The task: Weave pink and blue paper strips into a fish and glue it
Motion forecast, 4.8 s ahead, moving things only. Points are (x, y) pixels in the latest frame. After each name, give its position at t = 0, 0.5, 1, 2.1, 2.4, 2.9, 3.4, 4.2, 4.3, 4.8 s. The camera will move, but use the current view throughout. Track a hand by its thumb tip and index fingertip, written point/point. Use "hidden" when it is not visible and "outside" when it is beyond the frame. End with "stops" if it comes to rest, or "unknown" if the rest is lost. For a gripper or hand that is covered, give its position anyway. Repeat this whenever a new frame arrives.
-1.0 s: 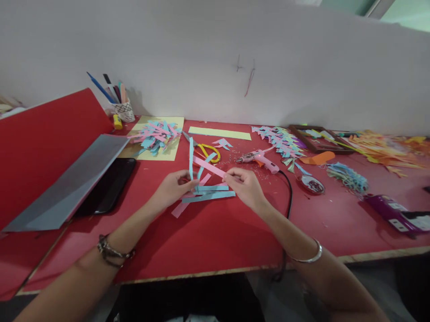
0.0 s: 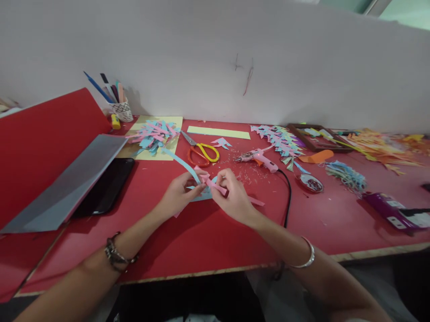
folded blue paper strip: (183, 164) (197, 164) (193, 162) (203, 163) (214, 161) (211, 155) (212, 163) (218, 169) (216, 168) (215, 170)
folded pink paper strip: (216, 187) (210, 188) (207, 186) (207, 189) (209, 185) stops
left hand: (209, 185)/(207, 175) (211, 186)/(214, 183) (206, 179)/(212, 177) (210, 189)/(213, 180) (210, 191)/(210, 180) (207, 186)/(207, 175) (207, 186)/(207, 174) (205, 178)/(206, 176) (205, 177)/(206, 176) (204, 179)/(202, 174)
right hand: (213, 189)/(218, 185) (211, 197)/(210, 189) (203, 196)/(200, 186) (208, 191)/(204, 187) (209, 187)/(208, 182) (212, 185)/(213, 181) (211, 181)/(211, 190) (207, 185)/(209, 197) (206, 187)/(208, 197) (208, 189)/(210, 201)

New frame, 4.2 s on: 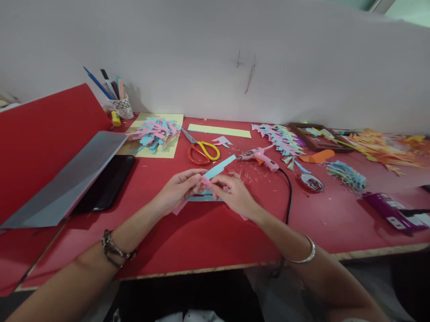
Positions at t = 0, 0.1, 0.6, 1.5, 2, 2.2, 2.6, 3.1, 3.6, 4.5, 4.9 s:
folded blue paper strip: (219, 167) (216, 166) (215, 168) (210, 155) (237, 174) (238, 175) (237, 178) (216, 153) (222, 157) (205, 154) (192, 162)
folded pink paper strip: (211, 186) (210, 185) (209, 184) (204, 194) (218, 219) (219, 219) (206, 219) (201, 200) (199, 207) (192, 193) (179, 195)
folded pink paper strip: hidden hidden hidden (189, 192) (189, 192) (189, 192) (189, 192) (189, 192) (210, 188) (217, 162) (229, 151)
left hand: (206, 176)/(207, 173) (205, 175)/(206, 174) (204, 177)/(203, 172) (191, 166)/(187, 166) (211, 187)/(205, 187) (212, 186)/(205, 188) (209, 181)/(203, 181) (194, 167)/(192, 169) (197, 172)/(194, 173) (185, 159)/(187, 154) (176, 164)/(177, 164)
right hand: (207, 183)/(209, 195) (206, 185)/(208, 195) (209, 187)/(210, 199) (207, 187)/(204, 185) (210, 183)/(213, 193) (210, 184)/(211, 193) (213, 181)/(216, 192) (213, 193)/(208, 187) (222, 192)/(214, 192) (229, 164)/(219, 163) (237, 157)/(234, 160)

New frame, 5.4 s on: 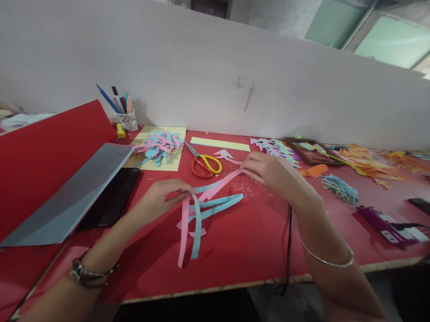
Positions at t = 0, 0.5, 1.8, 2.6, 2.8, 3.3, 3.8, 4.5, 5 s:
folded blue paper strip: (198, 204) (198, 203) (210, 194) (209, 196) (210, 196) (209, 198) (211, 203) (208, 206) (205, 212)
folded pink paper strip: (184, 228) (183, 228) (182, 210) (184, 213) (184, 214) (183, 217) (183, 219) (185, 219) (188, 219)
folded pink paper strip: (222, 182) (205, 192) (193, 180) (196, 184) (196, 185) (195, 187) (194, 189) stops
left hand: (189, 192)/(192, 196) (187, 192)/(194, 195) (182, 181)/(181, 181) (184, 182)/(183, 186) (185, 182)/(182, 187) (185, 183)/(184, 190) stops
right hand: (243, 168)/(242, 175) (207, 182)/(206, 187) (192, 177)/(184, 182) (195, 182)/(196, 185) (194, 181)/(203, 186) (196, 187)/(200, 187) (194, 189)/(200, 188) (193, 186)/(194, 189) (188, 191)/(192, 192)

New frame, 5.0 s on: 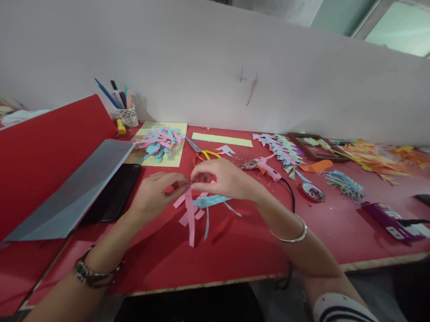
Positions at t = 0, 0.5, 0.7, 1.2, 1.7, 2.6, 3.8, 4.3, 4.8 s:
folded blue paper strip: (208, 207) (194, 181) (194, 180) (196, 185) (198, 182) (203, 176) hidden (199, 155) (197, 156)
folded pink paper strip: (191, 215) (181, 213) (183, 212) (189, 219) (192, 224) (189, 215) hidden (175, 208) (181, 206)
folded pink paper strip: (195, 186) (187, 203) (190, 202) (195, 206) (199, 219) (198, 208) hidden (192, 197) (190, 192)
folded pink paper strip: (196, 207) (196, 207) (196, 207) (196, 207) (196, 207) (196, 207) (204, 196) (210, 173) (218, 156)
left hand: (186, 181)/(186, 187) (189, 182)/(188, 184) (190, 183)/(184, 188) (193, 190)/(187, 191) (190, 185)/(188, 193) (186, 181)/(184, 189) unknown
right hand: (190, 187)/(194, 188) (194, 180)/(195, 187) (195, 177)/(196, 185) (195, 180)/(198, 187) (193, 184)/(196, 190) (216, 169)/(216, 174) (208, 184)/(206, 186) (211, 166)/(213, 161) (226, 146)/(223, 150)

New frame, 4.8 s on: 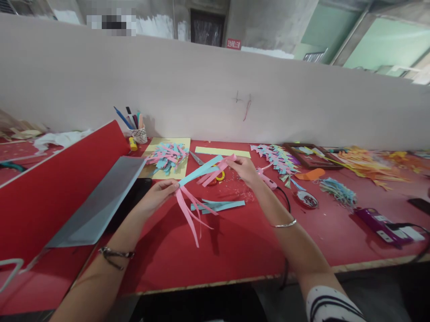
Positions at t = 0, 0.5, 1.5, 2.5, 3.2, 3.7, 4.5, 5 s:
folded blue paper strip: (201, 171) (200, 172) (203, 176) (203, 176) (206, 172) (197, 166) (198, 166) (203, 161)
folded pink paper strip: (188, 215) (189, 211) (192, 215) (193, 215) (194, 213) (195, 202) (197, 201) (201, 198)
folded pink paper strip: (196, 202) (195, 200) (195, 205) (195, 206) (197, 205) (198, 197) (202, 192) (204, 190)
folded pink paper strip: (218, 170) (227, 160) (229, 171) (228, 170) (206, 194) (199, 188) (206, 185) (208, 187)
left hand: (183, 186)/(178, 190) (181, 185)/(177, 191) (184, 186)/(181, 193) (184, 186)/(181, 194) (186, 185)/(182, 192) (183, 179)/(178, 186) (183, 178)/(180, 184) (187, 175)/(184, 182)
right hand: (225, 161)/(223, 164) (230, 154)/(235, 163) (230, 159)/(221, 150) (226, 164)/(219, 146) (202, 189)/(184, 166) (195, 187)/(194, 159) (202, 171)/(198, 176) (201, 172)/(193, 174)

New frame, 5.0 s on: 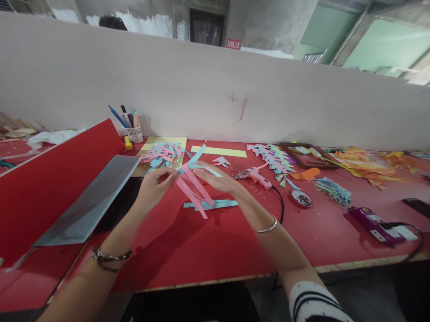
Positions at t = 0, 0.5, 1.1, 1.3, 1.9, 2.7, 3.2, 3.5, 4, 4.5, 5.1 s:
folded blue paper strip: (195, 159) (201, 154) (199, 159) (200, 158) (200, 159) (196, 159) (182, 177) (183, 208) (177, 215) (175, 210) (175, 210)
folded pink paper strip: (192, 197) (196, 196) (198, 198) (197, 199) (198, 197) (194, 195) (188, 217) (193, 242) (194, 244) stops
folded pink paper strip: (196, 189) (199, 190) (200, 193) (199, 192) (199, 189) (198, 192) (190, 211) (194, 236) stops
folded pink paper strip: (199, 185) (204, 183) (206, 185) (204, 185) (202, 186) (202, 192) (193, 204) (194, 230) (194, 233) (204, 229) (200, 229)
left hand: (179, 173)/(175, 180) (182, 171)/(180, 177) (181, 173)/(180, 180) (182, 174)/(181, 180) (183, 175)/(183, 181) (184, 178)/(181, 188) (178, 203)/(172, 217) (179, 228)/(176, 243) (175, 236)/(169, 246) (174, 234)/(179, 227) (174, 234)/(179, 230)
right hand: (193, 171)/(185, 173) (193, 170)/(198, 179) (191, 172)/(205, 180) (190, 176)/(196, 181) (188, 173)/(190, 174) (184, 180)/(187, 184) (183, 227)/(184, 207) (198, 245)/(189, 230) (200, 244)/(195, 229) (194, 268)/(194, 241) (195, 242)/(199, 246)

